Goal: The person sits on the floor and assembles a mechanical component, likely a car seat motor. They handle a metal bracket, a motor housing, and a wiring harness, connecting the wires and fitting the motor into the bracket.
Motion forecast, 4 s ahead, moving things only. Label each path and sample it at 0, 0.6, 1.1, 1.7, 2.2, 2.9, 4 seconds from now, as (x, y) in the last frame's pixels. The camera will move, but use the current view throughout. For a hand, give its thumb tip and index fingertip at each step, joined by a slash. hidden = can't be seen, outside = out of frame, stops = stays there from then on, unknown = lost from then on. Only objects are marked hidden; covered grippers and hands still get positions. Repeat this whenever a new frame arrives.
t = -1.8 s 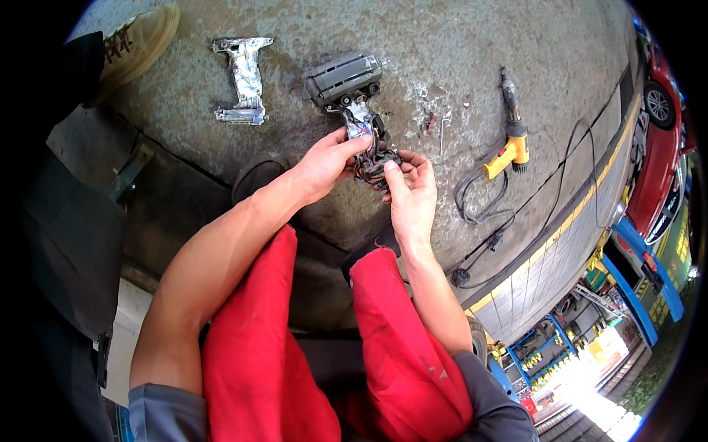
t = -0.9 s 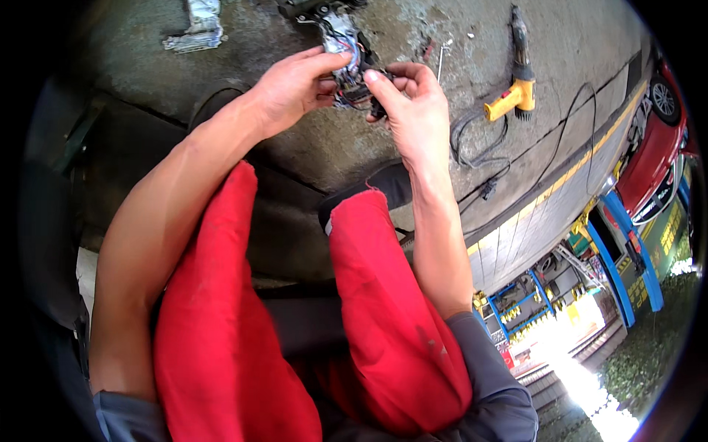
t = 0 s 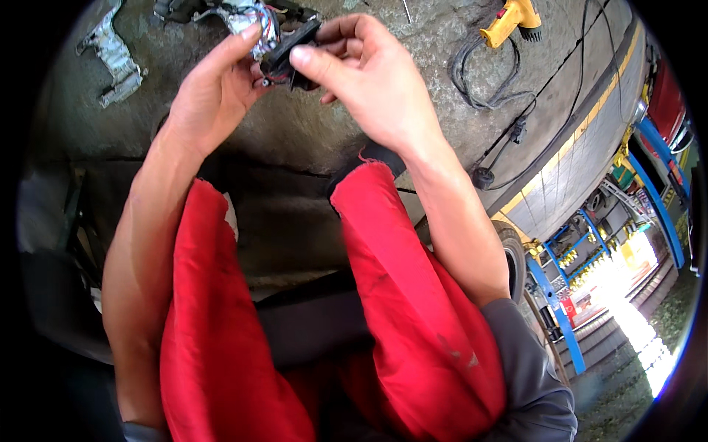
left hand: (247, 27)/(276, 25) (258, 47)/(268, 27) (256, 47)/(270, 27) (267, 46)/(283, 27) (275, 46)/(285, 28) (283, 49)/(297, 25) (285, 40)/(303, 25)
right hand: (298, 56)/(320, 43) (307, 81)/(314, 64) (301, 78)/(301, 64) (313, 74)/(313, 63) (304, 87)/(317, 69) (307, 91)/(322, 57) (311, 91)/(321, 59)

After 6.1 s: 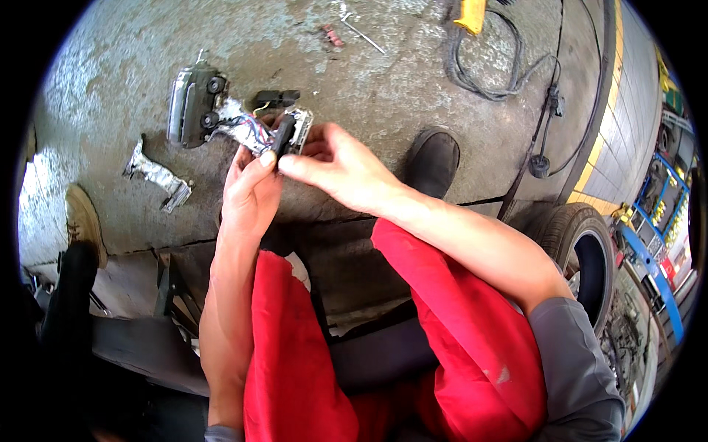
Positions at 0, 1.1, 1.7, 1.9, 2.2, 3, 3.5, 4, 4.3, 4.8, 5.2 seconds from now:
opened power tool with grey motor housing and wired handle: (230, 114) (238, 119) (234, 117) (238, 113) (243, 113) (229, 122) (230, 122) (234, 120) (216, 118) (191, 122) (190, 118)
left hand: (267, 155)/(270, 119) (274, 165)/(274, 134) (276, 167)/(273, 134) (282, 166)/(278, 133) (286, 169)/(281, 134) (265, 175)/(265, 151) (276, 173)/(271, 148) (281, 173)/(275, 144) (259, 174)/(256, 143) (193, 165)/(226, 143) (170, 150)/(209, 129)
right hand: (285, 162)/(302, 141) (282, 127)/(301, 108) (278, 135)/(299, 112) (286, 136)/(303, 114) (294, 144)/(305, 113) (286, 177)/(289, 135) (283, 161)/(298, 127) (286, 152)/(299, 125) (272, 96)/(291, 74) (214, 68)/(190, 47) (219, 83)/(179, 64)

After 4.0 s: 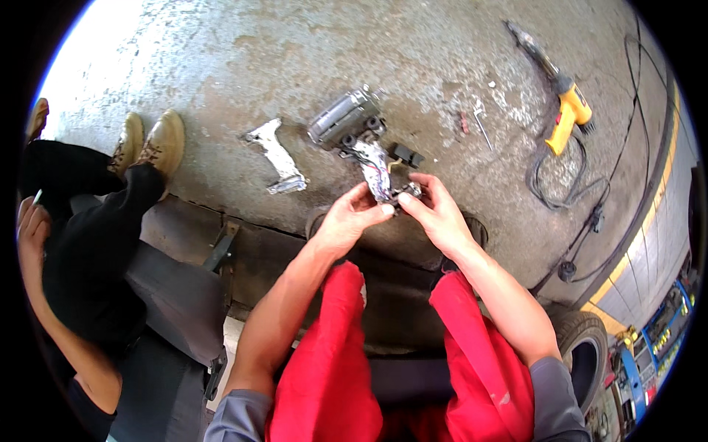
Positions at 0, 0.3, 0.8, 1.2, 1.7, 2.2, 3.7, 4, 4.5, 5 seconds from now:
opened power tool with grey motor housing and wired handle: (365, 149) (354, 141) (346, 137) (345, 133) (339, 128) (330, 128) (361, 164) (353, 156) stops
left hand: (389, 209)/(386, 183) (377, 203)/(374, 176) (341, 173)/(363, 168) (328, 151)/(358, 151) (307, 134)/(337, 139) (305, 140)/(333, 142) (365, 190)/(374, 174) (325, 163)/(355, 162) (326, 169)/(357, 172) (321, 145)/(336, 160)
right hand: (402, 196)/(411, 177) (415, 152)/(425, 137) (381, 106)/(366, 76) (373, 117)/(349, 83) (368, 113)/(351, 84) (364, 118)/(351, 88) (368, 142)/(337, 130) (392, 140)/(375, 101) (377, 173)/(354, 196) (371, 178)/(356, 191)

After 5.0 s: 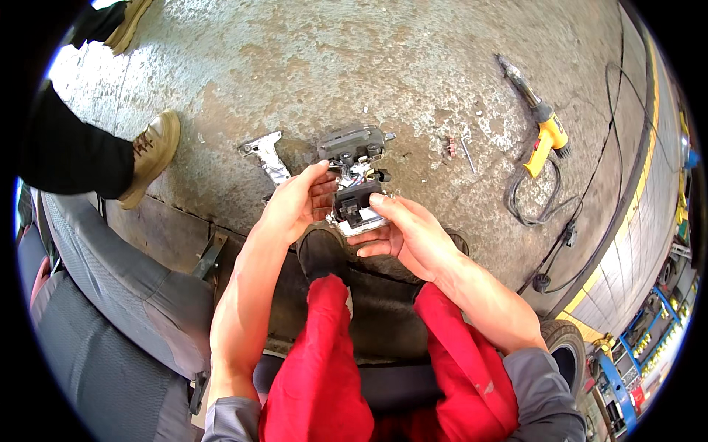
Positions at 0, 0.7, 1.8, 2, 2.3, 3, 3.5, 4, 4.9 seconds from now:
opened power tool with grey motor housing and wired handle: (354, 175) (357, 176) (357, 178) (358, 174) (372, 180) (456, 228) (481, 251) (483, 260) (454, 236)
left hand: (324, 162)/(335, 176) (337, 152)/(329, 152) (328, 168)/(287, 133) (329, 165)/(285, 128) (340, 174)/(290, 127) (427, 229)/(355, 134) (426, 227)/(395, 149) (407, 205)/(430, 150) (351, 189)/(434, 162)
right hand: (376, 196)/(358, 207) (374, 200)/(354, 195) (393, 264)/(364, 203) (398, 268)/(366, 209) (399, 208)/(374, 197) (462, 257)/(471, 194) (470, 268)/(483, 214) (475, 272)/(473, 230) (444, 251)/(445, 213)

